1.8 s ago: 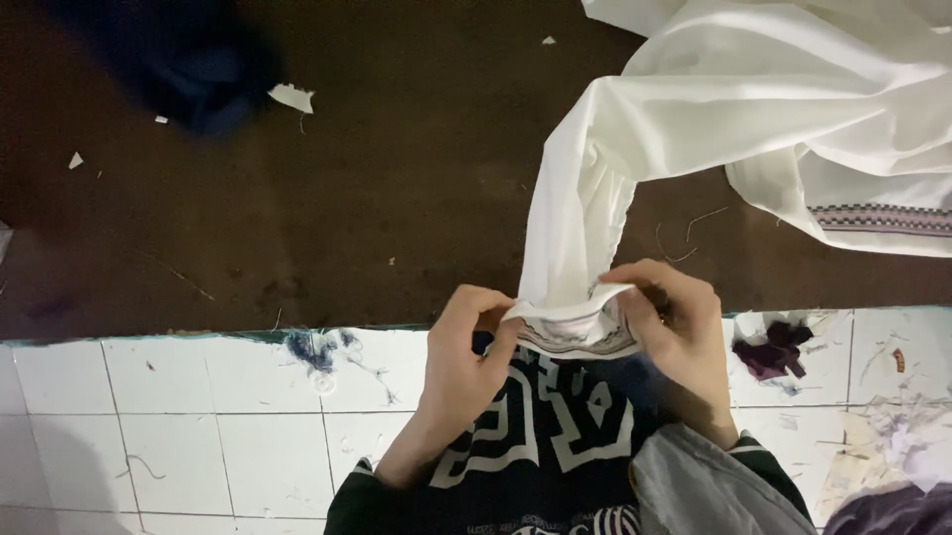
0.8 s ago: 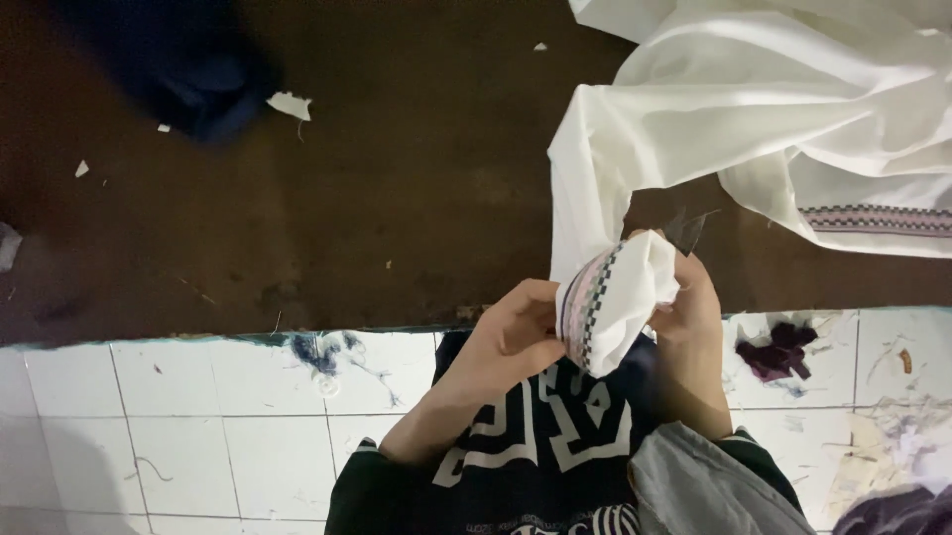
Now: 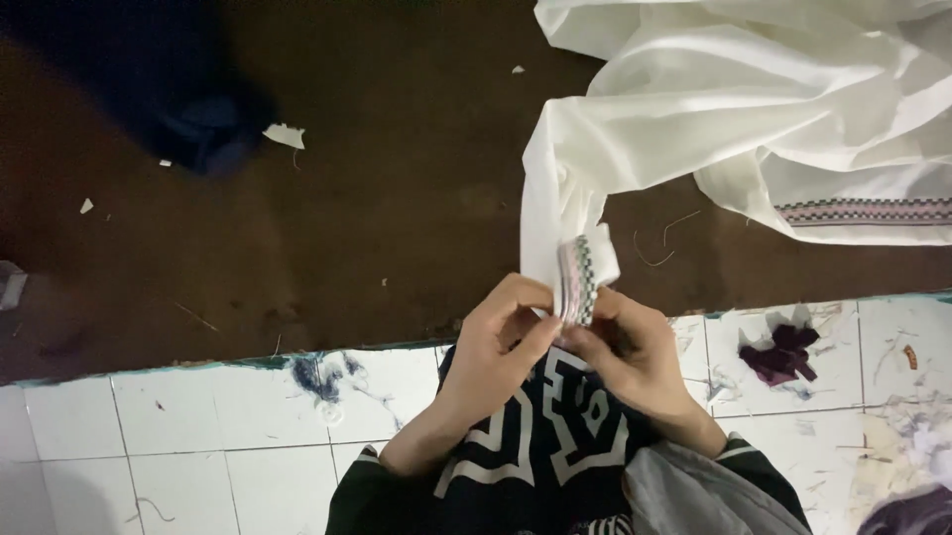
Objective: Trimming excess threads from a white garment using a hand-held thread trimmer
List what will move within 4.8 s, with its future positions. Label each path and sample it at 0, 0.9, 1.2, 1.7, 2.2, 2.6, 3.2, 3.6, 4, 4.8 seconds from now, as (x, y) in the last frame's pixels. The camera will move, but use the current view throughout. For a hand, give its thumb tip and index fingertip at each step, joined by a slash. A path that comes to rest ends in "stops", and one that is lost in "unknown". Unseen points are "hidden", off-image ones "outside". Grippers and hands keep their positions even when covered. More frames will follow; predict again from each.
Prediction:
thread trimmer snips: (607, 334) (599, 341) (596, 336) (603, 333) (603, 329) (605, 338) (611, 337) (606, 330) (613, 347) (609, 369)
left hand: (559, 320)/(570, 310) (548, 314)/(559, 321) (552, 320)/(557, 331) (544, 316)/(560, 322) (548, 322)/(565, 318) (555, 319)/(568, 324) (554, 322)/(572, 318) (550, 322)/(570, 316) (543, 308)/(559, 311) (561, 322)/(567, 321)
right hand: (571, 331)/(564, 319) (572, 347)/(593, 324) (569, 341)/(586, 314) (580, 341)/(599, 312) (578, 333)/(604, 307) (580, 340)/(589, 325) (589, 342)/(605, 322) (587, 335)/(607, 323) (596, 356)/(595, 326) (587, 340)/(573, 342)

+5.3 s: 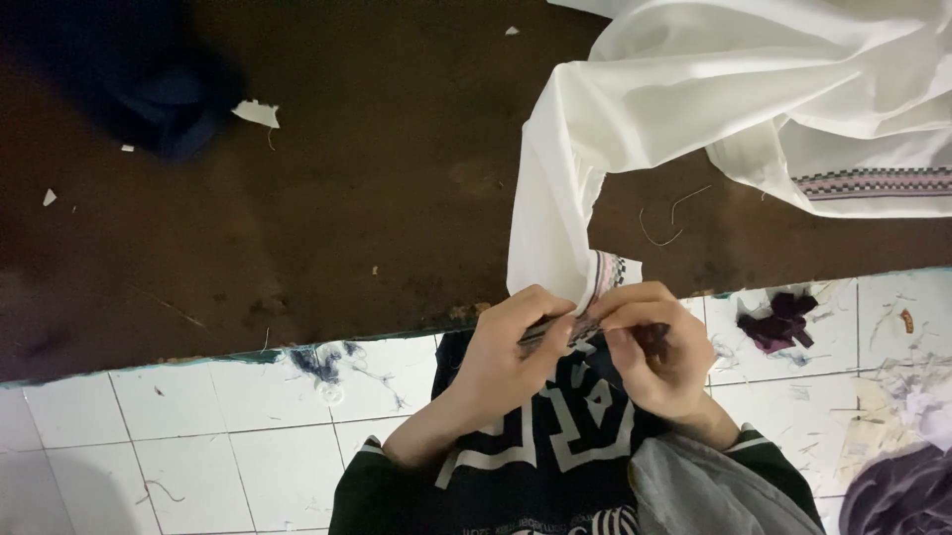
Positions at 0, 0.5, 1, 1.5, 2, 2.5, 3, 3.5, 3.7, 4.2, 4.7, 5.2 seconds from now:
thread trimmer snips: (652, 342) (679, 322) (688, 310) (648, 316) (868, 241) (604, 286) (645, 287) (605, 291) (602, 286) (602, 282) (616, 276) (602, 290)
left hand: (574, 318)/(582, 318) (586, 329)/(595, 330) (585, 341)/(585, 336) (580, 336)/(554, 346) (469, 272)/(480, 257) (469, 271)/(484, 225) (539, 283)/(523, 225) (517, 283)/(539, 245) (513, 281)/(547, 254) (520, 293)/(568, 274) (547, 308)/(579, 296) (508, 288)/(530, 241)
right hand: (613, 325)/(603, 321) (634, 318)/(624, 328) (651, 303)/(635, 308) (630, 286)/(615, 286) (874, 208)/(863, 183) (567, 290)/(569, 268) (601, 279)/(615, 250) (589, 315)/(616, 290) (589, 308)/(601, 285) (616, 286)/(586, 272) (615, 283)/(607, 255) (590, 304)/(601, 292)

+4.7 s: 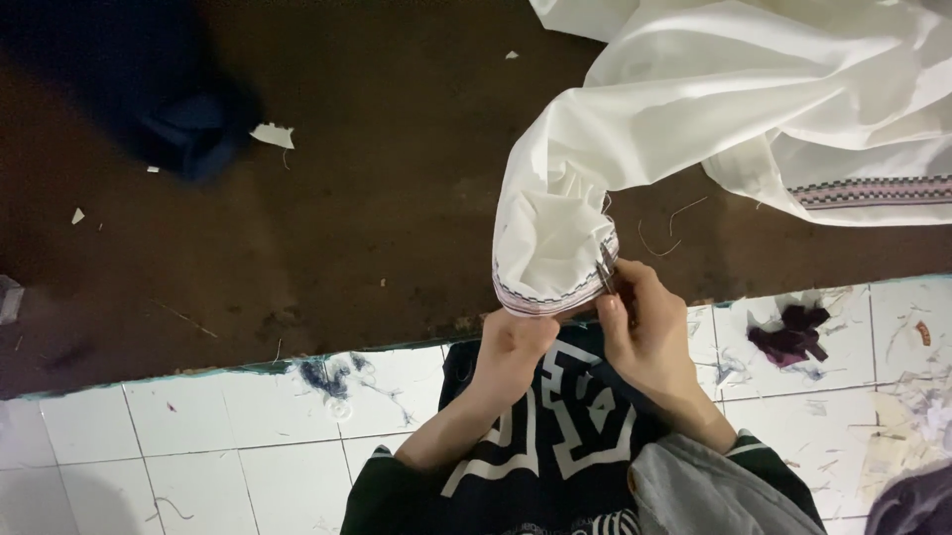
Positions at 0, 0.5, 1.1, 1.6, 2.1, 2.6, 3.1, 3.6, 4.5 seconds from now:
thread trimmer snips: (614, 282) (602, 296) (630, 326) (601, 377) (627, 342) (630, 368) (671, 356) (635, 344) (672, 398)
left hand: (547, 312)/(578, 300) (509, 293)/(529, 248) (518, 307)/(529, 261) (548, 298)/(551, 273) (526, 278)/(540, 271) (575, 257)/(550, 308) (539, 261)/(564, 268) (577, 255)/(554, 244) (509, 261)/(496, 278)
right hand: (614, 289)/(605, 263) (590, 310)/(601, 299) (597, 297)/(597, 275) (576, 334)/(576, 339) (588, 325)/(589, 321) (596, 360)/(590, 361) (631, 347)/(617, 360) (606, 336)/(615, 328) (621, 377)/(651, 397)

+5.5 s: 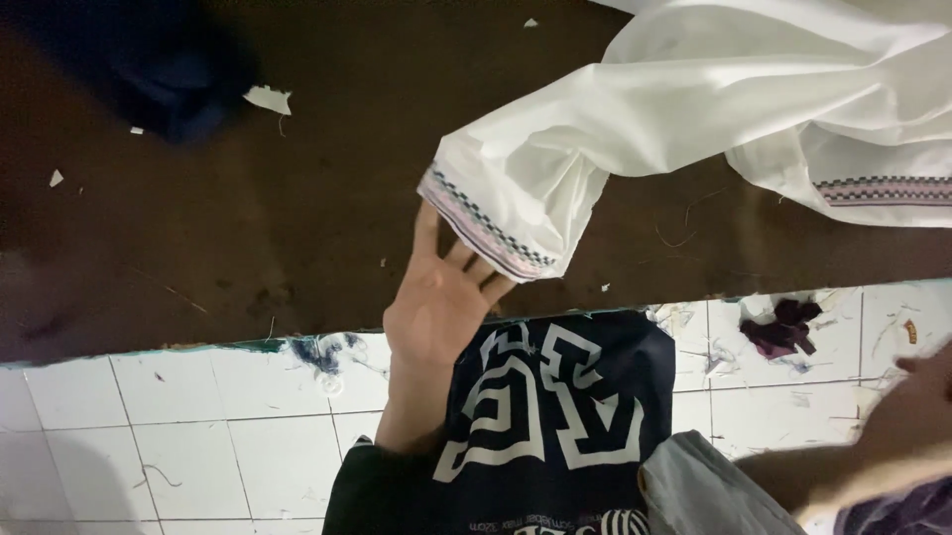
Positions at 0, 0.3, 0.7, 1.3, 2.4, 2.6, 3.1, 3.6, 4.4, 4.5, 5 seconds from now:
thread trimmer snips: (639, 335) (626, 311) (638, 300) (606, 327) (614, 328) (617, 332) (581, 377) (588, 363) hidden hidden hidden
left hand: (435, 270)/(433, 184) (449, 265)/(500, 247) (552, 307)/(553, 259) (532, 289)/(534, 238) (541, 307)/(553, 273) (540, 305)/(551, 268) (558, 285)/(567, 304) (548, 276)/(559, 284) (480, 236)/(505, 227) (431, 220)/(460, 206) (385, 218)/(420, 208)
right hand: (924, 343)/outside (581, 313)/(578, 274) (592, 295)/(588, 283) (582, 327)/(606, 300) (578, 295)/(590, 291) (582, 310)/(580, 307) (566, 329)/(553, 328) (564, 331)/(559, 339) (568, 367)/(565, 370) (586, 375)/(579, 378) (800, 318)/(812, 350)

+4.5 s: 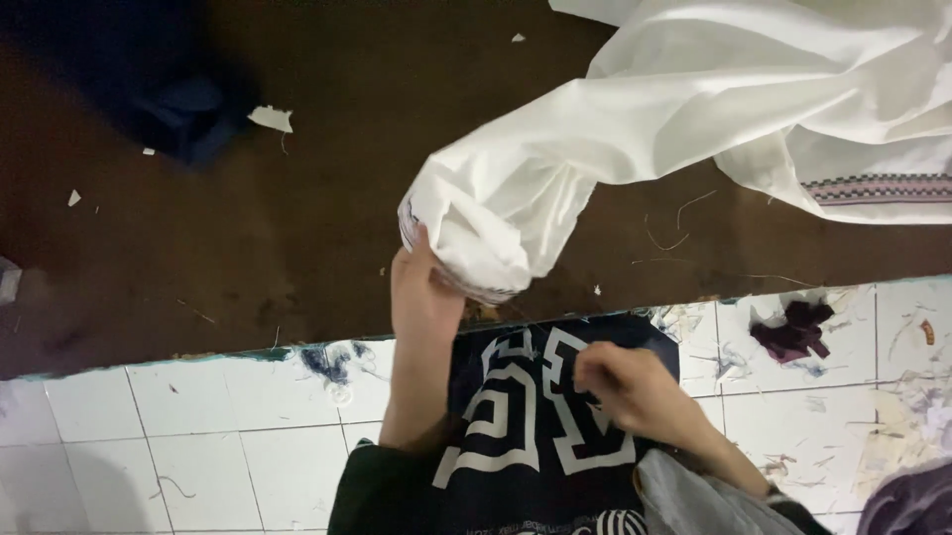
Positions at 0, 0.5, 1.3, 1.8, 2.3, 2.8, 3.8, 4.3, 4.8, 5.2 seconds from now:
thread trimmer snips: hidden hidden (586, 310) (606, 330) (613, 331) (645, 328) (686, 293) (678, 280) (659, 294) (634, 302)
left hand: (429, 227)/(457, 213) (385, 227)/(419, 216) (431, 241)/(475, 233) (473, 305)/(488, 287) (504, 304)/(511, 306) (454, 315)/(454, 329) (462, 340)/(462, 318) (561, 335)/(560, 340) (568, 307)/(549, 297) (547, 317)/(549, 320)
right hand: (588, 378)/(580, 380) (802, 316)/(816, 348) (531, 332)/(521, 321) (567, 327)/(536, 327) (574, 328)/(541, 325) (606, 326)/(580, 324) (630, 292)/(617, 265) (620, 287)/(617, 258) (585, 309)/(600, 246) (592, 294)/(596, 288)

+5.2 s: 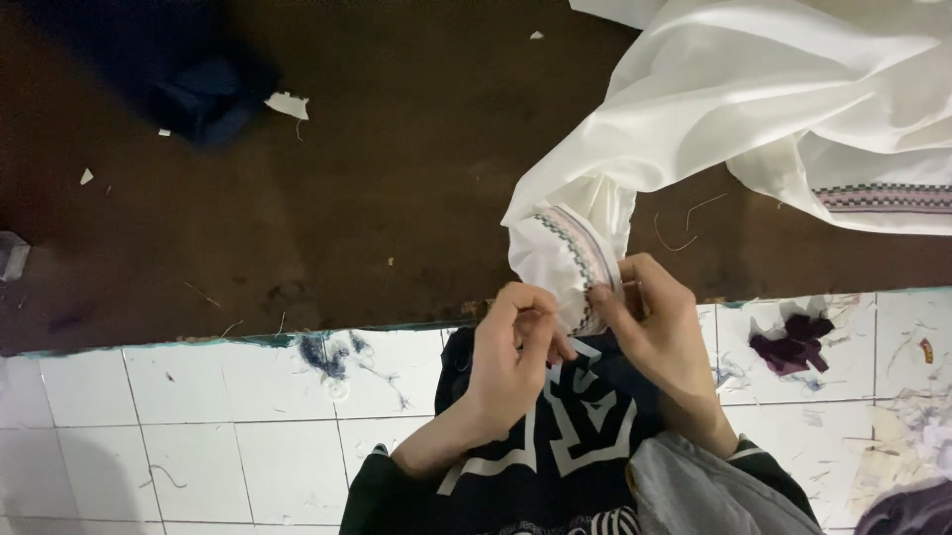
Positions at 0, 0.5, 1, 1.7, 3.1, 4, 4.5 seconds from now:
white garment with patterned trim: (726, 113) (734, 113) (726, 113) (725, 113) (823, 66) (827, 77) (819, 78)
thread trimmer snips: (637, 302) (673, 313) (649, 338) (642, 298) (697, 279) (623, 291) (624, 300)
left hand: (550, 312)/(552, 315) (610, 335)/(572, 298) (579, 313)/(574, 307) (548, 290)/(554, 305) (538, 272)/(530, 269) (566, 275)/(582, 274) (574, 272)/(578, 306)
right hand: (595, 293)/(599, 286) (614, 306)/(610, 312) (605, 313)/(591, 314) (601, 288)/(592, 280) (633, 262)/(625, 252) (606, 294)/(630, 273) (612, 301)/(630, 288)

